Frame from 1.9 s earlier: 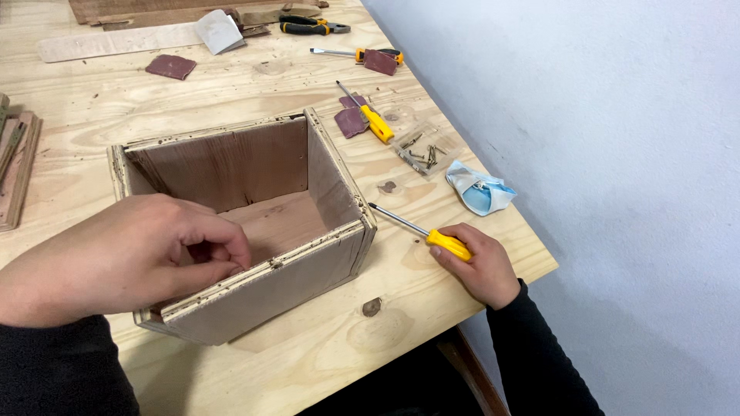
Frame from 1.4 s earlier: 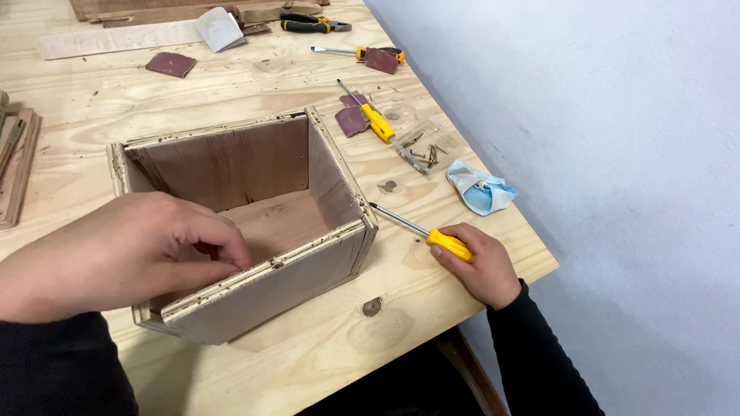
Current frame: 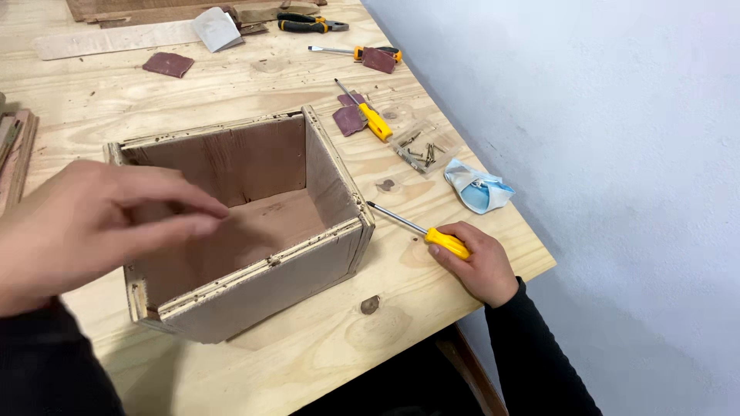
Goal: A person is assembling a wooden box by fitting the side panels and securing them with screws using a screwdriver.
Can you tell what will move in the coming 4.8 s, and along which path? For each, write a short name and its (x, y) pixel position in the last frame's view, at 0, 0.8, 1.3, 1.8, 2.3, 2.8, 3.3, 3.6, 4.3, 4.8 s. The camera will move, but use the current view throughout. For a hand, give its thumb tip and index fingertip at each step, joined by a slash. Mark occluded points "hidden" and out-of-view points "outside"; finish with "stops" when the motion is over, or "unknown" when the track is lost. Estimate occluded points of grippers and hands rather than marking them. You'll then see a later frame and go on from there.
open plywood box: (239, 223) (220, 227) (199, 242) (198, 228) (199, 226) (193, 227) (187, 222) stops
yellow-handled Phillips screwdriver: (427, 235) (424, 231) (408, 222) (394, 213) stops
left hand: (209, 232)/(228, 225) (303, 368)/(258, 355) (345, 274)/(305, 282) (325, 257)/(329, 234) (329, 257)/(327, 241) (326, 265)/(309, 249) (302, 283)/(301, 236) (301, 285)/(294, 249) (304, 280)/(291, 248) (297, 280)/(293, 251)
right hand: (433, 247)/(436, 233) (432, 244)/(435, 226) (420, 241)/(416, 220) (439, 165)/(435, 155) (420, 155)/(426, 161) (420, 153)/(417, 155) (425, 157)/(428, 161) (422, 156)/(430, 163) (418, 145)/(415, 142) (335, 261)/(340, 258)

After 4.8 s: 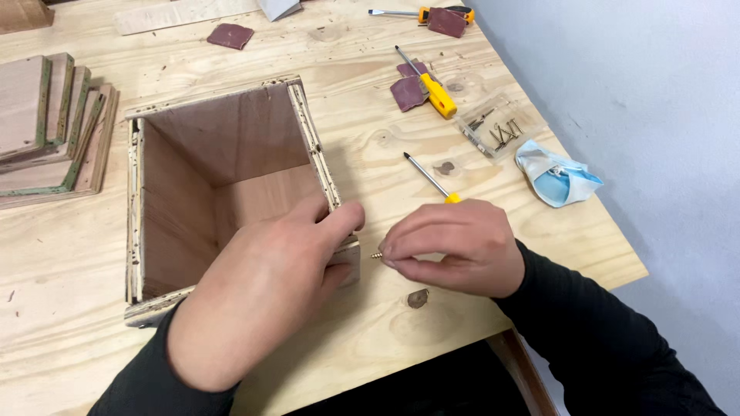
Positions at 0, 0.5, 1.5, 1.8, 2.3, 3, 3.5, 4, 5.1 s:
small brass screw: (377, 255) (359, 261) hidden hidden hidden hidden hidden (351, 245) hidden
small brass screw: hidden hidden hidden hidden hidden hidden (377, 258) (361, 274) (354, 269)
left hand: (343, 270)/(340, 240) (344, 267)/(344, 240) (353, 259)/(352, 234) (366, 269)/(356, 224) (359, 257)/(343, 234) (345, 263)/(337, 189) (346, 265)/(332, 209) (342, 250)/(334, 230) (331, 248)/(336, 232)
right hand: (384, 257)/(390, 255) (368, 261)/(374, 269) (346, 266)/(386, 236) (405, 231)/(376, 224) (490, 116)/(481, 103) (487, 118)/(480, 117) (390, 286)/(389, 275) (373, 291)/(373, 291) (359, 275)/(377, 263)

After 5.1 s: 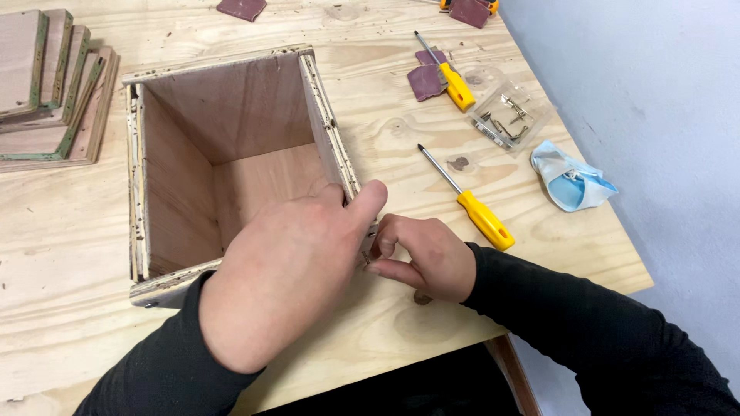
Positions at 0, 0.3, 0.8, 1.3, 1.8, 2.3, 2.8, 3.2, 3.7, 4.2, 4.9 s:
open plywood box: (240, 176) (233, 179) (232, 176) (229, 163) (221, 150) (226, 144) (229, 147) stops
small brass screw: hidden hidden (364, 222) (353, 215) (345, 196) (345, 199) (350, 202) (346, 193) (349, 195) stops
small brass screw: (367, 260) (365, 253) (363, 250) (355, 246) (349, 229) (350, 228) (354, 232) (351, 227) (352, 225) (351, 227) (350, 219)
small brass screw: hidden hidden hidden (500, 96) (358, 243) (356, 248) (353, 252) (352, 246) (348, 236) (349, 243) (348, 233)
left hand: (347, 238)/(353, 221) (349, 235)/(350, 216) (335, 239)/(348, 203) (332, 234)/(332, 201) (323, 214)/(328, 176) (334, 217)/(322, 189) (336, 217)/(329, 199) (327, 206)/(323, 189) (342, 212)/(331, 185) (337, 205)/(332, 187) (331, 200)/(332, 187)
right hand: (371, 267)/(390, 255) (372, 265)/(384, 253) (498, 122)/(501, 123) (502, 94)/(500, 97) (365, 249)/(373, 246) (366, 254)/(347, 223) (362, 257)/(359, 245) (359, 253)/(364, 244) (347, 243)/(358, 229) (346, 253)/(362, 236) (354, 240)/(361, 229)

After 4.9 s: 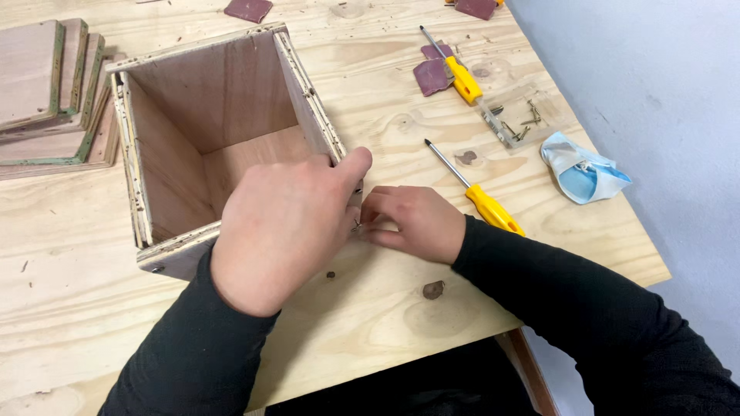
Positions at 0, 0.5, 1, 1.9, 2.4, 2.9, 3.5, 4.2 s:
open plywood box: (234, 150) (224, 149) (217, 157) (209, 151) (209, 152) (211, 152) (209, 151) (203, 155)
yellow-handled Phillips screwdriver: (474, 192) (462, 201) (472, 249) (440, 270) (438, 274) (437, 274) (432, 268) (435, 252)
left hand: (338, 196)/(339, 184) (339, 184)/(336, 165) (350, 171)/(329, 178) (354, 163)/(335, 160) (353, 160)/(336, 159) (356, 163)/(337, 158) (351, 160)/(334, 158) (347, 158)/(333, 156)
right hand: (363, 235)/(369, 225) (459, 211)/(482, 203) (484, 268)/(486, 243) (456, 278)/(456, 264) (457, 277)/(452, 273) (457, 278)/(450, 272) (464, 283)/(448, 265) (448, 256)/(455, 239)

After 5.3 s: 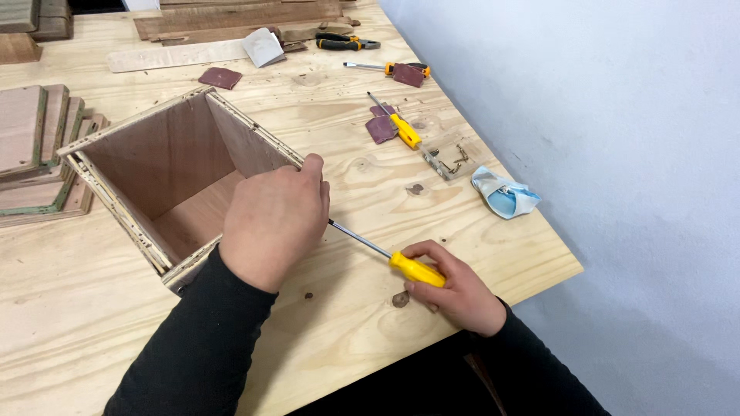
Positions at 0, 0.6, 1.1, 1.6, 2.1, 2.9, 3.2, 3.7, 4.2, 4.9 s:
open plywood box: (194, 191) (194, 189) (193, 190) (197, 189) (199, 187) (204, 185) (197, 188) (245, 216) (301, 234) (299, 235)
yellow-handled Phillips screwdriver: (391, 258) (392, 257) (391, 256) (394, 255) (396, 258) (398, 252) (389, 265) (430, 248) (482, 232) (481, 237)
small brass screw: hidden hidden hidden hidden hidden hidden hidden (360, 218) (410, 218) hidden
left hand: (317, 183)/(309, 184) (317, 193)/(308, 185) (309, 191)/(306, 186) (310, 195)/(308, 193) (296, 203)/(309, 185) (307, 196)/(313, 155) (315, 197)/(306, 154) (318, 219)/(308, 223) (403, 181)/(366, 171) (432, 212)/(371, 181)
right hand: (407, 286)/(403, 257) (407, 286)/(407, 259) (409, 261)/(398, 254) (404, 274)/(400, 252) (402, 272)/(408, 254) (414, 257)/(400, 256) (406, 297)/(390, 267) (434, 260)/(428, 235) (491, 243)/(493, 221) (488, 251)/(492, 227)

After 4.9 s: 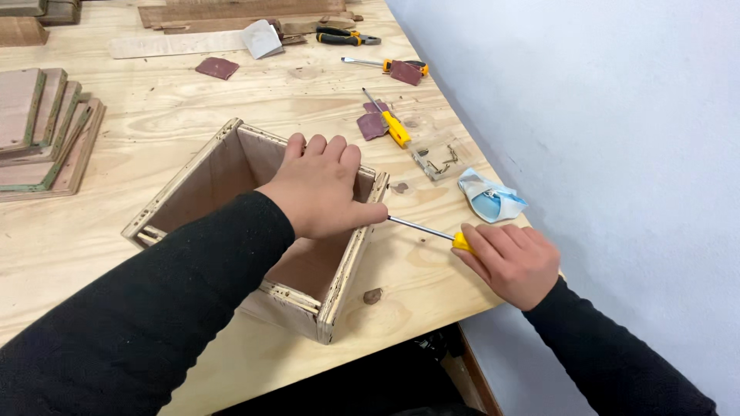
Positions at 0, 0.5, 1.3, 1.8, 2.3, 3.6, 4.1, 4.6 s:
yellow-handled Phillips screwdriver: (453, 238) (451, 241) (452, 230) (446, 235) (443, 232) (443, 236) (447, 223) (447, 226)
right hand: (460, 253)/(466, 228) (460, 260)/(457, 248) (459, 242)/(462, 218) (449, 250)/(451, 236) (446, 227)/(444, 250) (452, 234)/(447, 252) (453, 236)/(458, 213) (457, 243)/(458, 217)

